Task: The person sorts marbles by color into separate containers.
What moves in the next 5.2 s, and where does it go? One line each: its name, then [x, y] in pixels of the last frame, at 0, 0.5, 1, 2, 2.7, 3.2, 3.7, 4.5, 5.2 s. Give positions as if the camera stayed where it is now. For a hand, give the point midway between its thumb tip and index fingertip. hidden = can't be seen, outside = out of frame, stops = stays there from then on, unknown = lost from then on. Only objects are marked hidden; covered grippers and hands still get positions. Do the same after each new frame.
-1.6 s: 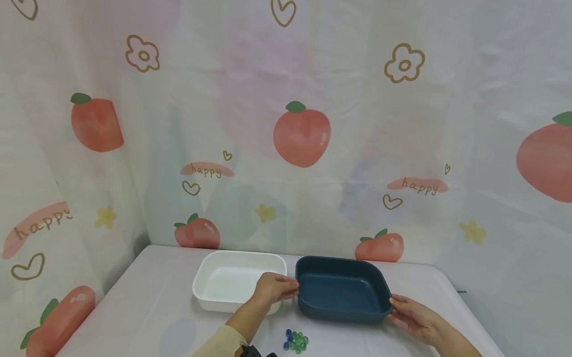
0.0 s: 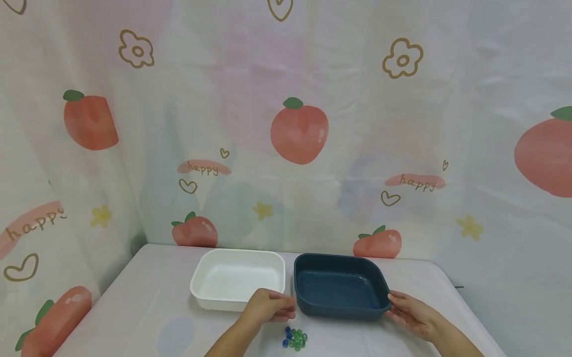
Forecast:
blue marble: [286, 343] [286, 343] [286, 343] [287, 344] [284, 337] [291, 325] [297, 311] [303, 292] [360, 296]
left hand: [304, 300] [293, 319] [294, 333] [297, 338] [294, 332] [301, 321] [308, 307] [313, 288] [315, 290]

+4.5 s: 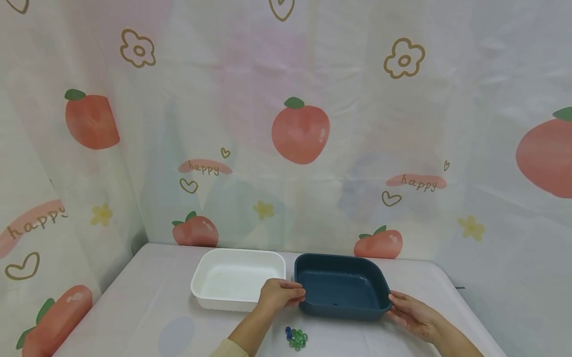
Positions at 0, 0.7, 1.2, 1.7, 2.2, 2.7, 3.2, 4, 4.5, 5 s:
blue marble: [304, 293] [361, 296] stops
blue marble: [288, 329] [288, 329] [288, 329] [288, 329] [288, 329] [288, 329] [289, 329] [288, 328] [290, 323] [296, 318]
left hand: [314, 289] [316, 290] [313, 296] [302, 310] [294, 321] [296, 323] [299, 326] [297, 323] [299, 318] [305, 311]

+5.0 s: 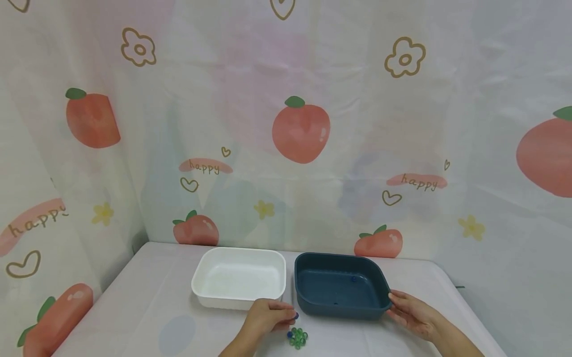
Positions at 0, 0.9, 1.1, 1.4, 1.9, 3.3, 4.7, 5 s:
blue marble: [296, 316] [300, 288] [302, 285] [306, 286] [364, 295] stops
left hand: [305, 310] [310, 285] [311, 283] [313, 285] [313, 287] [292, 318] [301, 331] [300, 330]

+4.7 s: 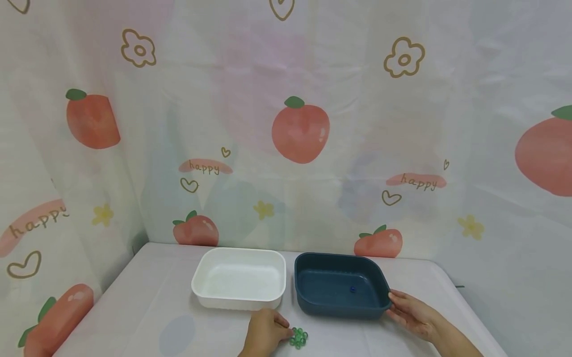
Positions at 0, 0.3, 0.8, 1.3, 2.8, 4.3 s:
blue marble: [290, 334] [290, 333] [290, 330] [298, 319] [311, 290] hidden
left hand: [301, 331] [300, 329] [298, 322] [307, 313] [320, 287] [267, 276]

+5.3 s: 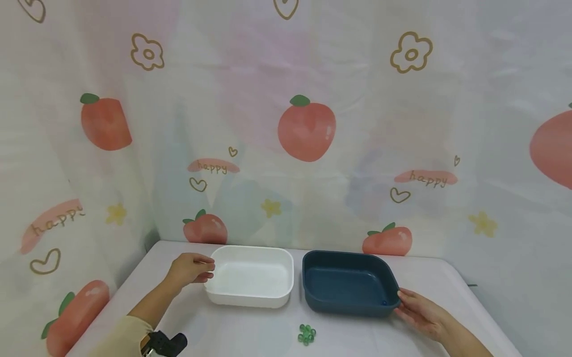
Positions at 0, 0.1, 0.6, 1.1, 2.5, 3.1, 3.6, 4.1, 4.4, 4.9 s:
left hand: [224, 265] [219, 263] [212, 267] [216, 272] stops
right hand: [404, 292] [405, 292] [407, 291] [408, 291] [350, 321] [330, 323] [325, 327] stops

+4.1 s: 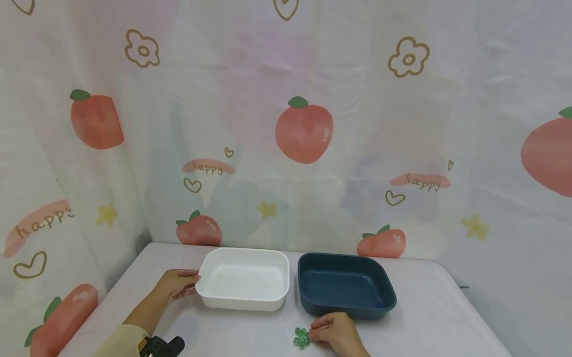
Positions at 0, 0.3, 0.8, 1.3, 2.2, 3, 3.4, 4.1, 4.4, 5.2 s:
green marble: [309, 335] [309, 336] [310, 334] [296, 318] [276, 280] [261, 295] stops
right hand: [320, 331] [321, 330] [322, 328] [307, 313] [288, 278] [289, 278] [291, 280] [318, 314] [325, 325] [318, 336]

